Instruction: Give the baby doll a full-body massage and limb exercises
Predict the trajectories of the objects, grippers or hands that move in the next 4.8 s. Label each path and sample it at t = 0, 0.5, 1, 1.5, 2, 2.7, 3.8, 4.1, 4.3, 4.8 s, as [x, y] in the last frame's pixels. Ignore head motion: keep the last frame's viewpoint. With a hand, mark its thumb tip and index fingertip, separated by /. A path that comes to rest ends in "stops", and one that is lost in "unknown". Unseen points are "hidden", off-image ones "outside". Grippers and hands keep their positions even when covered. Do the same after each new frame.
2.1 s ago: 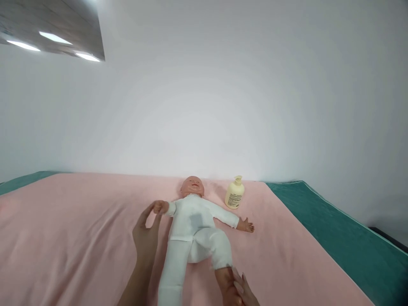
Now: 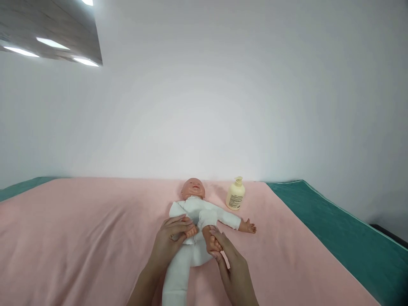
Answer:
left hand: [187, 230]/[193, 227] [148, 214]/[143, 210] unknown

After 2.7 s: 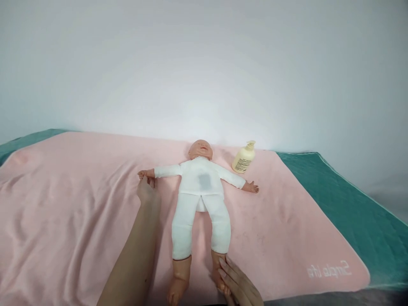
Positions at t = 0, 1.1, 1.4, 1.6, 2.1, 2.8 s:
left hand: [148, 173]/[148, 171] [194, 181]/[197, 179] [162, 167]/[151, 162] [147, 170]/[146, 170] [158, 166]/[157, 163] [198, 189]/[198, 182]
right hand: [226, 288]/[219, 270] [226, 212]/[222, 196] [231, 255]/[227, 237] [227, 277]/[222, 262] [227, 268]/[224, 253] [224, 208]/[223, 192]

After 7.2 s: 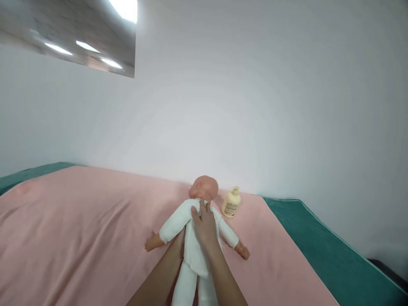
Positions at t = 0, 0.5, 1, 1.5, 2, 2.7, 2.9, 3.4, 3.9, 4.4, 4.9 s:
baby doll in white outfit: [201, 236] [196, 231] [193, 232] [197, 232] [195, 233] stops
right hand: [193, 207]/[201, 198] [187, 204]/[191, 199] [213, 229]/[206, 225] [210, 246]/[200, 248] [206, 245]/[197, 249] [206, 245]/[198, 243] [205, 246]/[199, 238] [205, 243]/[200, 234] [208, 207]/[201, 213] [202, 214]/[197, 215] [200, 214]/[194, 215]

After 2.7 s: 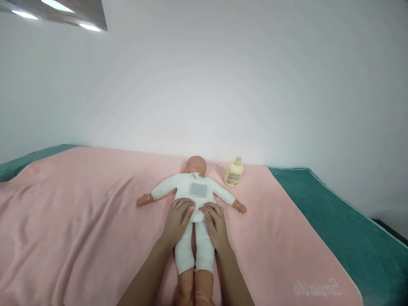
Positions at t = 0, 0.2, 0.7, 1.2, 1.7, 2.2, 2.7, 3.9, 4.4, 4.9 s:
left hand: [192, 207]/[196, 206] [192, 207]/[195, 202] [194, 206]/[196, 200] [196, 178]/[198, 183] [194, 184]/[196, 186] [195, 184]/[197, 185] [195, 185]/[197, 182] [194, 214]/[194, 218] [194, 205]/[194, 207] [193, 197]/[194, 202]
right hand: [207, 211]/[199, 209] [206, 211]/[201, 204] [206, 208]/[202, 201] [208, 177]/[202, 183] [203, 184]/[199, 185] [201, 184]/[196, 185] [199, 185]/[195, 183] [204, 209]/[197, 216] [204, 208]/[197, 210] [206, 209]/[201, 204]

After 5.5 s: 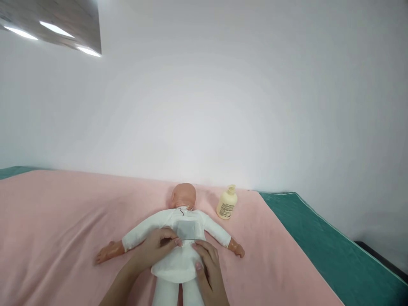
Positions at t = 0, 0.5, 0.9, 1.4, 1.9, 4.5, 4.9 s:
left hand: [180, 238]/[182, 245] [178, 225]/[180, 232] [183, 216]/[185, 224] [181, 219]/[185, 218] [183, 220]/[185, 219] [180, 246]/[181, 253] [183, 239]/[177, 250]
right hand: [197, 260]/[192, 246] [199, 221]/[194, 234] [193, 216]/[187, 224] [191, 218]/[185, 219] [190, 219]/[185, 219] [193, 240]/[188, 250] [196, 236]/[190, 247]

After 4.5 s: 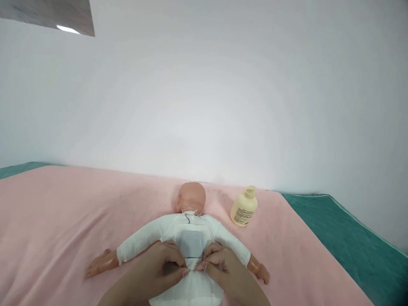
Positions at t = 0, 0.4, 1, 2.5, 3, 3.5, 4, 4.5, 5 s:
left hand: [185, 268]/[186, 277] [188, 256]/[180, 271] [188, 221]/[192, 227] [184, 224]/[189, 218] unknown
right hand: [201, 260]/[195, 273] [205, 254]/[197, 268] [205, 219]/[198, 228] [204, 227]/[196, 222] unknown

